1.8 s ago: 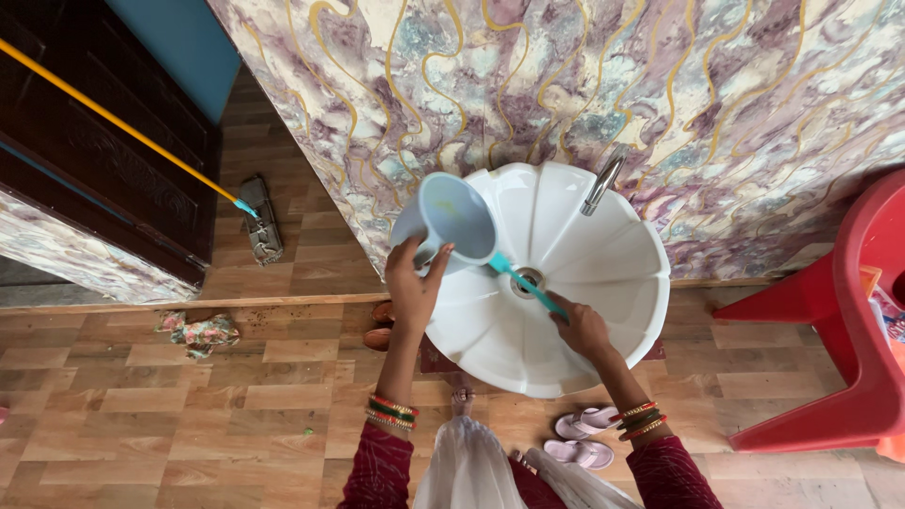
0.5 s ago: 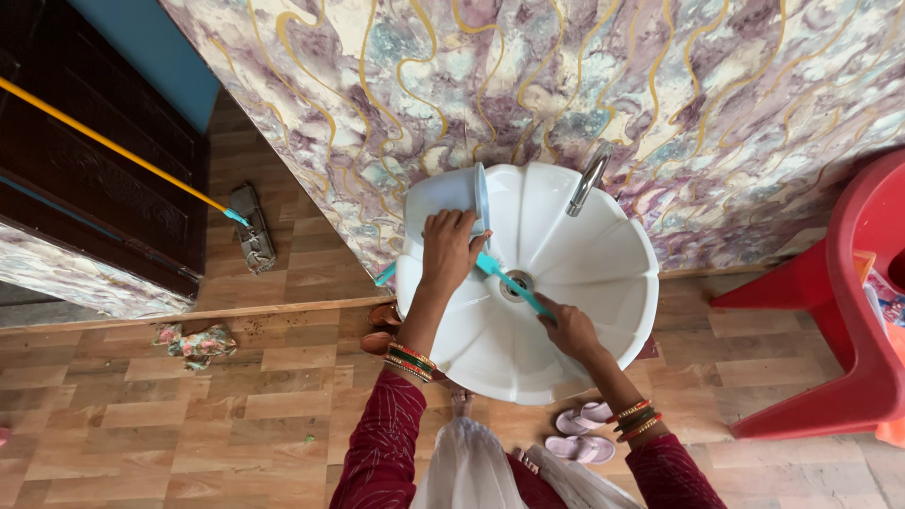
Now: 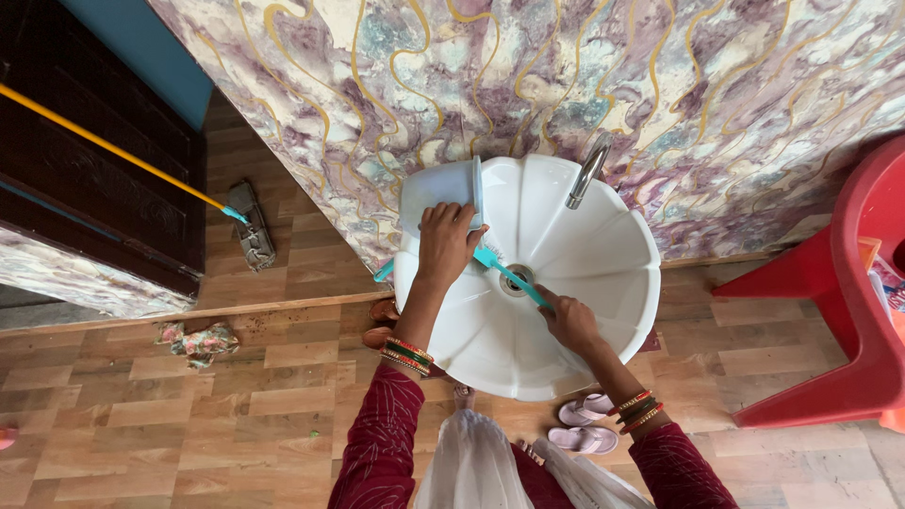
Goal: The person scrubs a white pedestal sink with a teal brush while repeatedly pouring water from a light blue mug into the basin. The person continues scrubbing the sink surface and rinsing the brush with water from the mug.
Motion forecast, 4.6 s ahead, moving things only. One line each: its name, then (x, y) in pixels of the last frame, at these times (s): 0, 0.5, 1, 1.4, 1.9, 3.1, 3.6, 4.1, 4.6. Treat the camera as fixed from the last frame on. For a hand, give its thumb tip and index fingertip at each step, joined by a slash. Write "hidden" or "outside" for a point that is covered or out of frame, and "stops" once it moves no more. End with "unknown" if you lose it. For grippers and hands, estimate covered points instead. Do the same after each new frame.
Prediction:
light blue plastic mug: (443, 198) (434, 201) (427, 211) (439, 222) (417, 253) (381, 266) (386, 266) stops
teal scrub brush: (512, 277) (518, 264) (522, 260) (500, 293) (511, 267) (539, 249) (536, 248) (504, 280) (497, 297)
left hand: (486, 230)/(471, 219) (479, 234)/(464, 220) (457, 230)/(436, 224) (445, 235)/(423, 229) (381, 283)/(380, 286) (368, 306)/(375, 315) (375, 307)/(379, 311) stops
right hand: (541, 309)/(537, 282) (545, 303)/(543, 277) (549, 301)/(550, 277) (529, 319)/(521, 295) (542, 309)/(537, 280) (559, 289)/(563, 266) (562, 289)/(565, 266) (536, 307)/(531, 283) (534, 323)/(522, 300)

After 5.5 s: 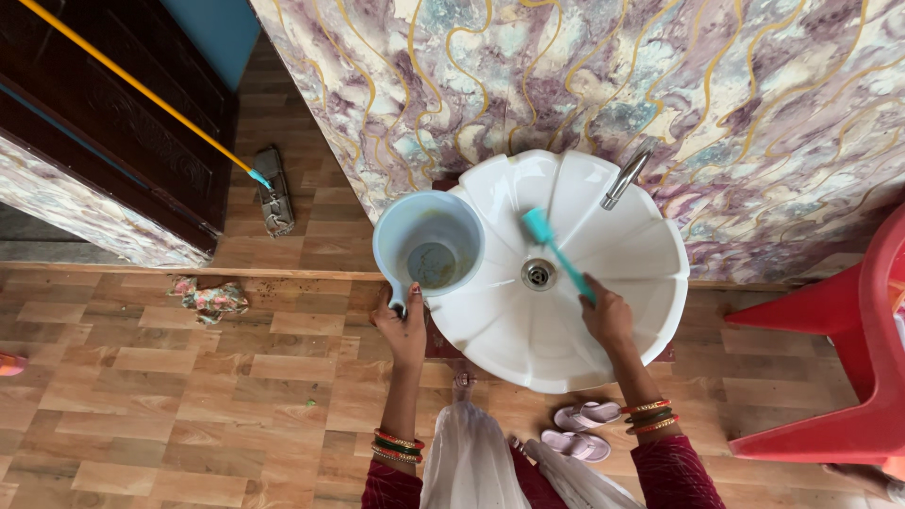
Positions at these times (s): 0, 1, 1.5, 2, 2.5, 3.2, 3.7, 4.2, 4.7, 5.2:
teal scrub brush: (559, 256) (526, 299) (565, 281) (606, 278) (608, 290) (607, 255) (581, 248) (538, 271) (532, 287) (535, 274)
right hand: (582, 297)/(586, 273) (556, 328)/(547, 305) (593, 324)/(595, 298) (627, 324)/(634, 298) (639, 335)/(642, 308) (620, 304)/(630, 279) (595, 299)/(606, 273) (573, 311)/(570, 282) (564, 323)/(553, 289) (565, 318)/(559, 288)

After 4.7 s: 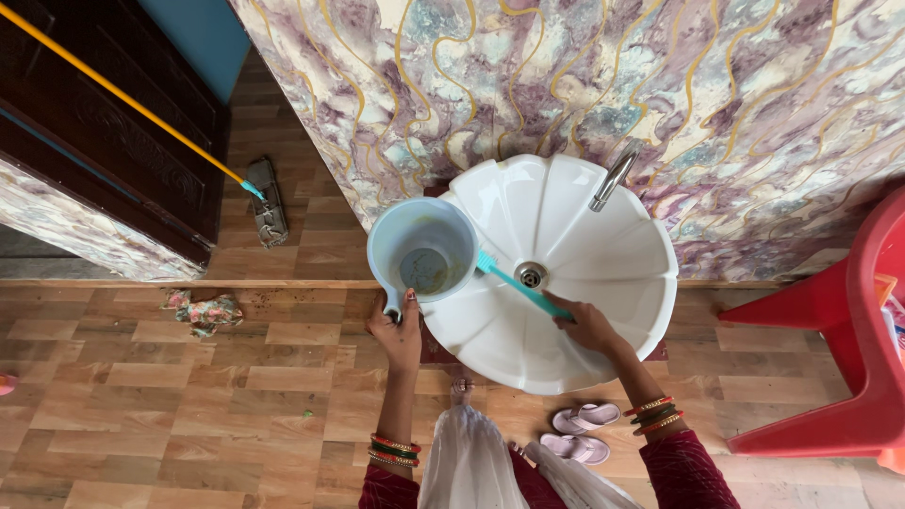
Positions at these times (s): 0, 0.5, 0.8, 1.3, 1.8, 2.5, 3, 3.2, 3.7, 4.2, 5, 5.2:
teal scrub brush: (525, 288) (527, 275) (572, 247) (555, 254) (525, 278) (552, 259) (534, 267) (557, 254) (560, 258) (555, 264) (569, 268) (519, 309)
right hand: (558, 323)/(545, 289) (558, 318)/(551, 289) (584, 295)/(592, 266) (578, 298)/(580, 267) (561, 317)/(552, 287) (575, 303)/(576, 273) (565, 311)/(562, 283) (576, 302)/(580, 274) (581, 302)/(587, 277) (579, 306)/(582, 281) (589, 316)/(595, 292) (558, 338)/(549, 317)

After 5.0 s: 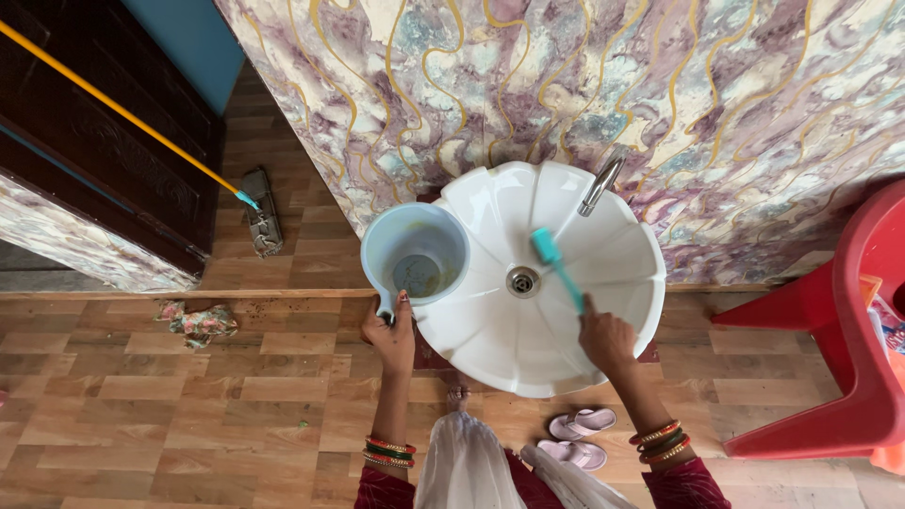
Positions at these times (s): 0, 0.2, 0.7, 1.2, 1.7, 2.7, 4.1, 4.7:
teal scrub brush: (561, 271) (512, 312) (525, 285) (548, 263) (558, 257) (518, 285) (565, 257) (559, 262)
right hand: (582, 318)/(587, 294) (552, 341)/(542, 319) (553, 323)/(551, 299) (563, 309)/(569, 283) (571, 301)/(580, 278) (555, 318)/(551, 295) (574, 307)/(582, 280) (576, 307)/(581, 280)

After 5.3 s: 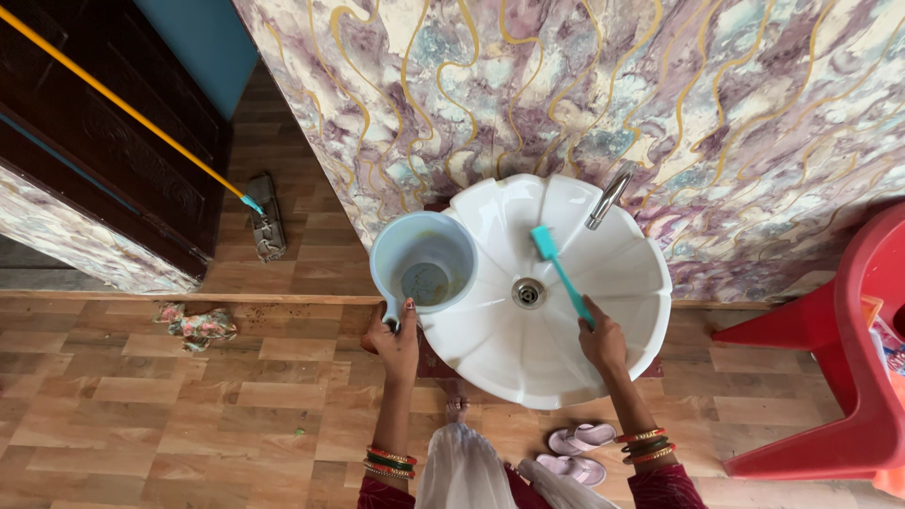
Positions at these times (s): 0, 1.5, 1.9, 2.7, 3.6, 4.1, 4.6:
teal scrub brush: (563, 276) (527, 298) (571, 276) (530, 308) (575, 275) (572, 280) (545, 282)
left hand: (409, 300)/(404, 304) (414, 306)/(408, 301) (409, 304)/(406, 303) (400, 294)/(396, 293) (394, 287)/(397, 287) (400, 286)/(402, 282) (409, 287)/(407, 287)
right hand: (582, 321)/(587, 295) (561, 337)/(555, 311) (592, 324)/(594, 298) (569, 345)/(561, 320) (594, 328)/(600, 303) (596, 328)/(597, 304) (578, 328)/(576, 306)

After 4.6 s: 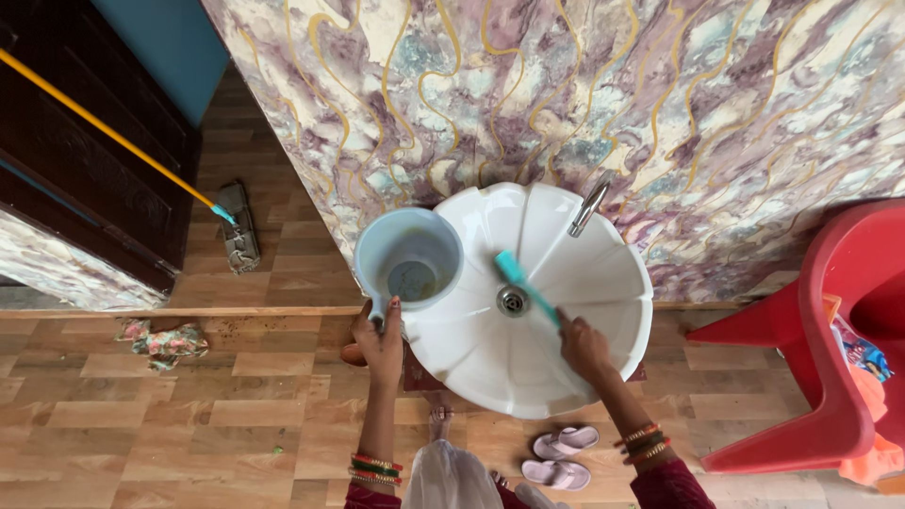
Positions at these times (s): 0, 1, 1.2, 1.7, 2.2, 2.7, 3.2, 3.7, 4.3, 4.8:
light blue plastic mug: (409, 260) (389, 266) (405, 263) (442, 260) (443, 253) (435, 250) (428, 252) (434, 251) (459, 237) (460, 232)
teal scrub brush: (529, 288) (509, 300) (526, 290) (513, 322) (522, 306) (536, 287) (537, 287) (541, 283) (549, 280) (551, 282)
left hand: (396, 299)/(393, 299) (379, 299)/(378, 302) (394, 295)/(389, 295) (442, 282)/(424, 275) (453, 286)/(431, 276) (433, 290)/(409, 279) (439, 291)/(415, 282) (456, 285)/(435, 278) (472, 268)/(457, 255) (464, 265)/(448, 250)
right hand: (563, 333)/(560, 311) (545, 343)/(539, 317) (554, 334)/(554, 310) (542, 353)/(532, 326) (549, 344)/(544, 316) (558, 333)/(560, 307) (564, 334)/(565, 308) (566, 329)/(567, 304) stops

